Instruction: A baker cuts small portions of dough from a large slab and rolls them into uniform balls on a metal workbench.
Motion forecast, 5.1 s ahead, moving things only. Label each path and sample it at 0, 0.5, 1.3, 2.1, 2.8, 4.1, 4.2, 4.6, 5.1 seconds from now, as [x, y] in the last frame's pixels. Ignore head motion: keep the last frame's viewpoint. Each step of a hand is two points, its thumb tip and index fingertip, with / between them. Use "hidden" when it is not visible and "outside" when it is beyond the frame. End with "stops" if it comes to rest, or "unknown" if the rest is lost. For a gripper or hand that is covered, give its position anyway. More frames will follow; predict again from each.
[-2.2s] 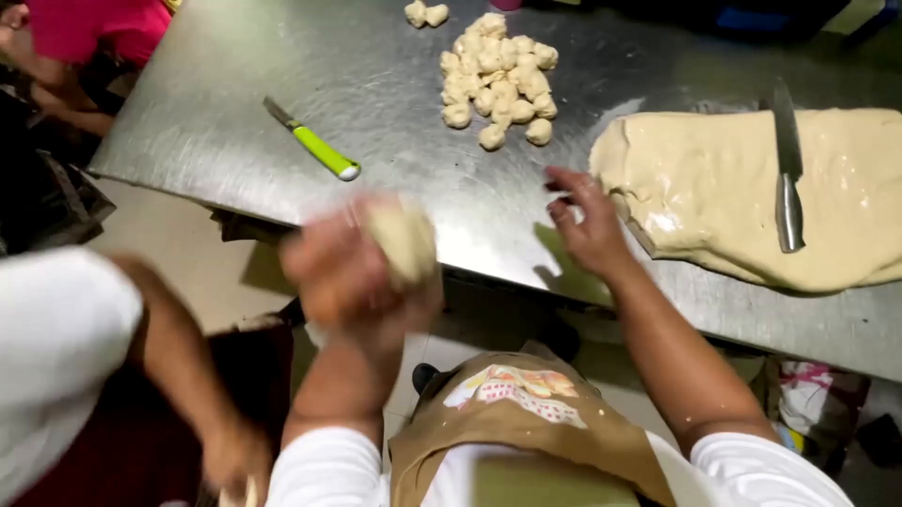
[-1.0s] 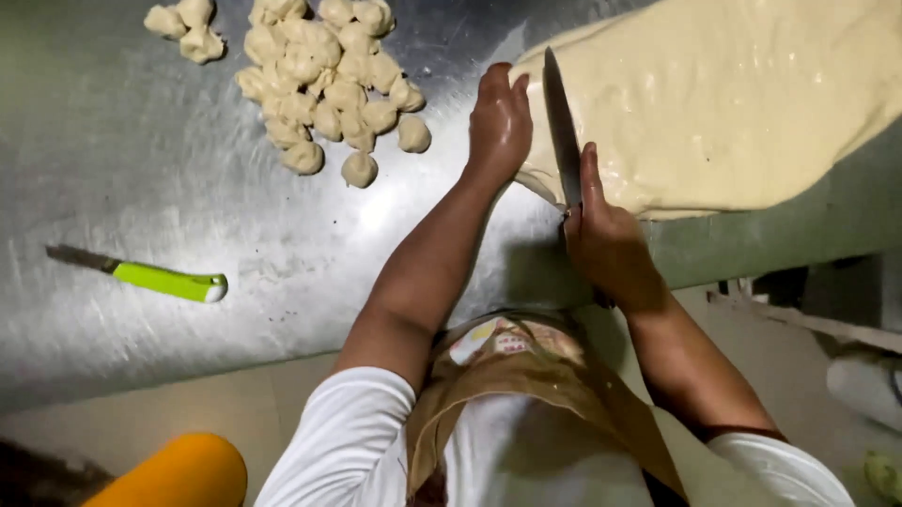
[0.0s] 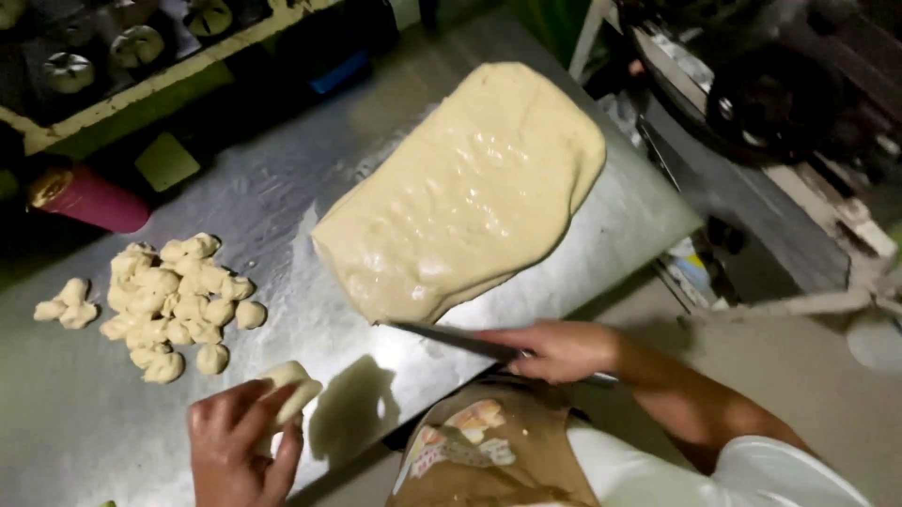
large steel knife: [493, 349] [456, 199] [444, 224] stops
short strip of dough: [286, 392] [350, 402] [361, 358] [336, 398] [315, 406] [353, 419] [314, 443] [287, 464] [304, 455]
left hand: [296, 425]/[295, 386] [384, 413]/[345, 391] [409, 399]/[387, 368] [306, 391]/[324, 411] [319, 351]/[333, 356] [325, 365]/[328, 353] [209, 413]/[226, 386] [204, 442]/[244, 409] [210, 416]/[238, 390]
right hand: [515, 366]/[473, 335] [457, 272]/[453, 241] [408, 367]/[389, 333] [403, 399]/[361, 391] [281, 350]/[268, 334] [202, 391]/[167, 352] [231, 460]/[183, 426] [218, 459]/[186, 443] [169, 419]/[138, 387]

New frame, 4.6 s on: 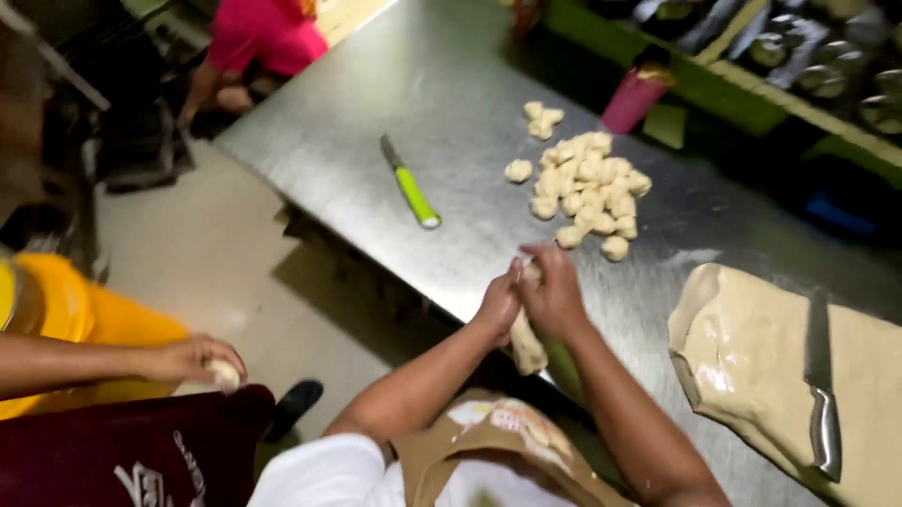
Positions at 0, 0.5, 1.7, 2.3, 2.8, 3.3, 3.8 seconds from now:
short strip of dough: [526, 331] [538, 342] [581, 323] [593, 318] [622, 350] [610, 338] [528, 381]
left hand: [518, 260]/[541, 274] [542, 255]/[565, 266] [576, 317]/[576, 326] [597, 292]/[604, 308] [616, 346]/[623, 342] [602, 295]/[626, 316] [530, 349]/[537, 323]
right hand: [519, 278]/[521, 250] [553, 233]/[564, 201] [581, 277]/[593, 286] [605, 277]/[628, 264] [605, 212]/[657, 183] [598, 337]/[606, 307] [581, 317]/[596, 297]

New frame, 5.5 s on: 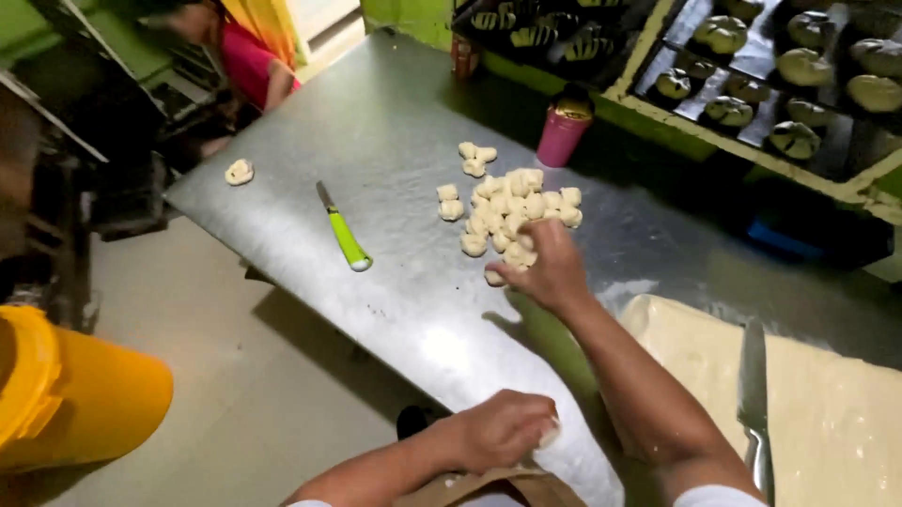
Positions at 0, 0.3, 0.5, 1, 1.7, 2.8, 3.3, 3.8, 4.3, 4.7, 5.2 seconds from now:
large steel knife: [754, 415] [754, 415] [754, 415] [736, 405] [708, 450] hidden hidden [789, 396] stops
short strip of dough: [545, 434] [662, 182] hidden hidden hidden hidden hidden hidden hidden hidden hidden
long strip of dough: hidden hidden hidden hidden hidden [586, 381] [521, 402] [520, 356] [508, 391] [499, 382] [456, 390]
left hand: [538, 414]/[534, 427] [382, 323]/[390, 304] [349, 321]/[341, 288] [596, 371]/[605, 368] [621, 380]/[622, 353] [573, 350]/[557, 337] [492, 417]/[466, 378] [524, 335]/[520, 303] [496, 377]/[492, 372] [591, 370]/[602, 398] [538, 427]/[536, 430]
right hand: [491, 275]/[523, 247] [570, 195]/[613, 195] [442, 287]/[445, 279] [712, 433]/[726, 427] [707, 470]/[697, 462] outside/[638, 470] [786, 480]/[782, 422] [540, 327]/[549, 302] [554, 435]/[558, 391] [596, 358]/[597, 346] [519, 344]/[542, 331]

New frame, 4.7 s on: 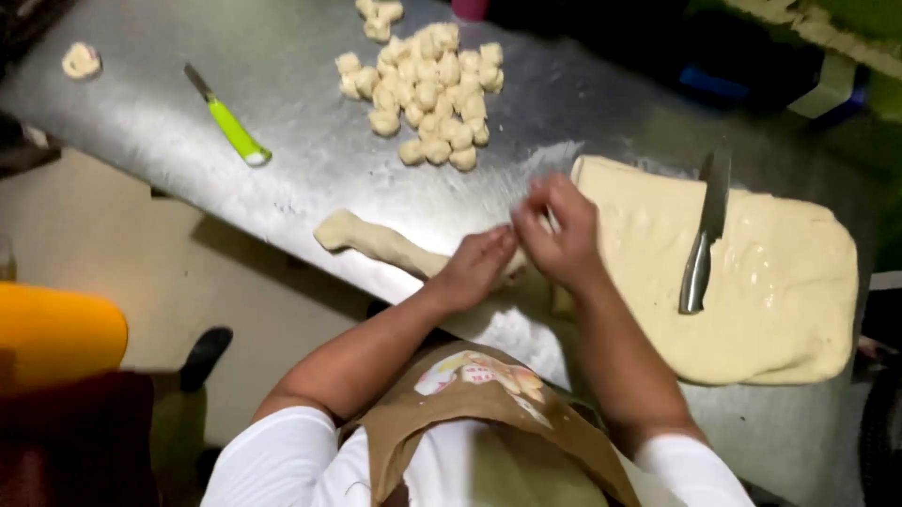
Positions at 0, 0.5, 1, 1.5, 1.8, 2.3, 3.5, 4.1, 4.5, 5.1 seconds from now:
long strip of dough: [416, 258] [379, 273] [373, 259] [386, 237] [416, 258] [391, 240] [339, 235] [351, 255] [369, 260] [349, 234]
left hand: [505, 232]/[520, 260] [463, 296]/[465, 300] [390, 200]/[420, 205] [366, 158]/[401, 144] [510, 256]/[507, 256] [365, 157]/[400, 192] [280, 187]/[313, 172] [299, 188]/[322, 167] [417, 281]/[424, 267] [326, 201]/[347, 200]
right hand: [512, 220]/[514, 208] [441, 220]/[465, 204] [370, 198]/[391, 197] [375, 234]/[386, 194] [411, 86]/[433, 59] [358, 154]/[373, 138] [337, 231]/[312, 176] [304, 212]/[321, 147] [347, 151]/[371, 116] [333, 205]/[317, 178]

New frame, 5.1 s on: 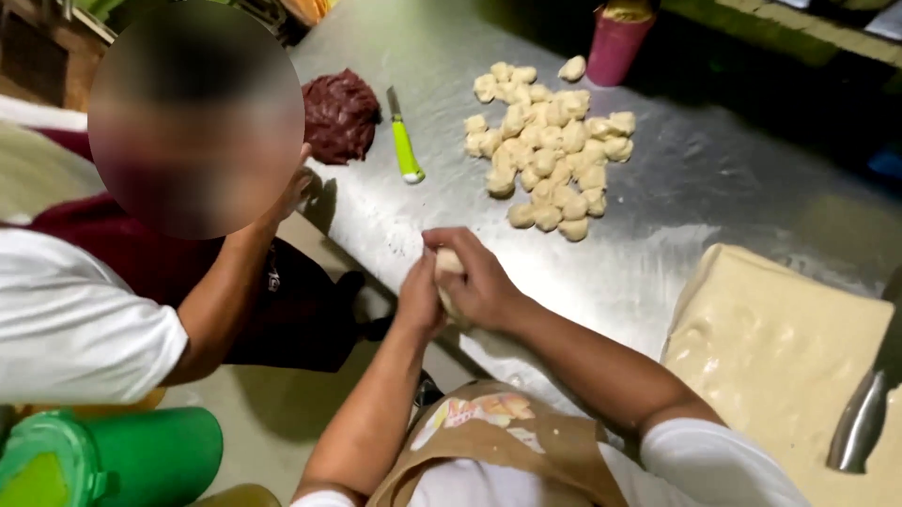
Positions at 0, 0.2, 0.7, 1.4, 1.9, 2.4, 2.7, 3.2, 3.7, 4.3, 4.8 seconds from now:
long strip of dough: [451, 289] [448, 309] [431, 327] [460, 333] [439, 350] [437, 362] [471, 310] [491, 306] [504, 435] [461, 345] [515, 367]
left hand: [436, 253]/[455, 253] [448, 268]/[469, 266] [420, 255]/[454, 252] [437, 277]/[455, 267] [445, 315]/[464, 307] [441, 285]/[467, 292] [479, 316]/[492, 304] [450, 260]/[473, 250] [504, 440]/[505, 434] [474, 303]/[496, 316] [492, 286]/[511, 270]
right hand: [441, 265]/[432, 239] [437, 248]/[448, 245] [420, 264]/[435, 270] [433, 265]/[442, 234] [433, 258]/[454, 257] [427, 291]/[433, 291] [463, 258]/[478, 254] [451, 256]/[466, 254] [473, 248]/[498, 214] [447, 322]/[457, 300] [496, 321]/[508, 326]

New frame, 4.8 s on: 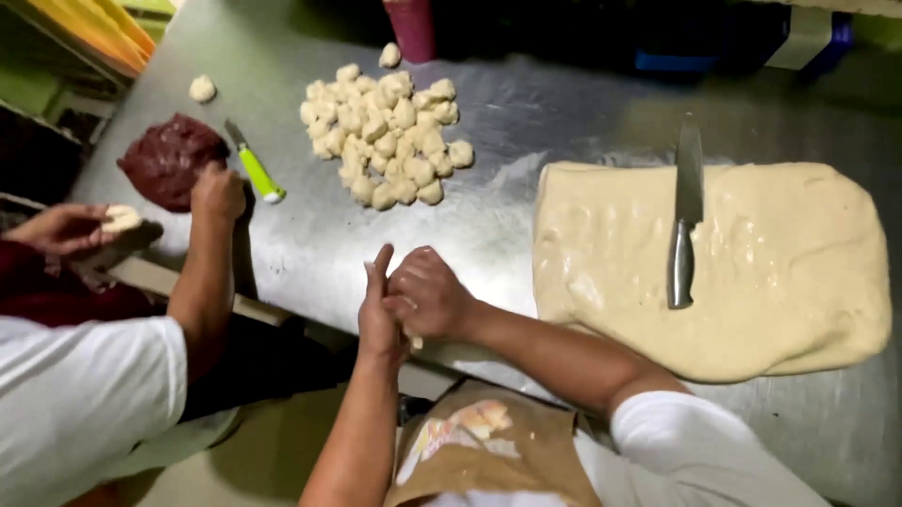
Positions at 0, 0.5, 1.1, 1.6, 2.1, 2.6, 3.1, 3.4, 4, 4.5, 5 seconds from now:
large steel knife: [686, 211] [686, 211] [686, 211] [665, 238] [678, 210] [581, 227] [564, 208] [598, 221] [690, 255] [690, 266] [690, 266]
long strip of dough: [409, 324] [419, 330] outside [349, 220] stops
thick strip of dough: hidden hidden hidden hidden hidden [545, 258] [554, 255] [516, 282] [455, 345] [445, 266] [430, 313]
small dough ball: hidden [434, 254] [474, 171] stops
left hand: [368, 262]/[388, 245] [435, 340]/[440, 362] outside [414, 262]/[376, 223] [547, 221]/[516, 161] [552, 215]/[554, 192] [541, 210]/[536, 186] [478, 253]/[462, 232] [424, 363]/[412, 330] [442, 238]/[423, 199] [404, 325]/[409, 292]
right hand: [377, 289]/[391, 291] [398, 272]/[419, 252] [435, 351]/[450, 321] [627, 305]/[645, 285] [669, 270]/[690, 229] [558, 263]/[597, 222] [556, 234]/[560, 186] [573, 397]/[569, 333] [635, 355]/[657, 304] [472, 240]/[493, 201] [480, 391]/[475, 335]

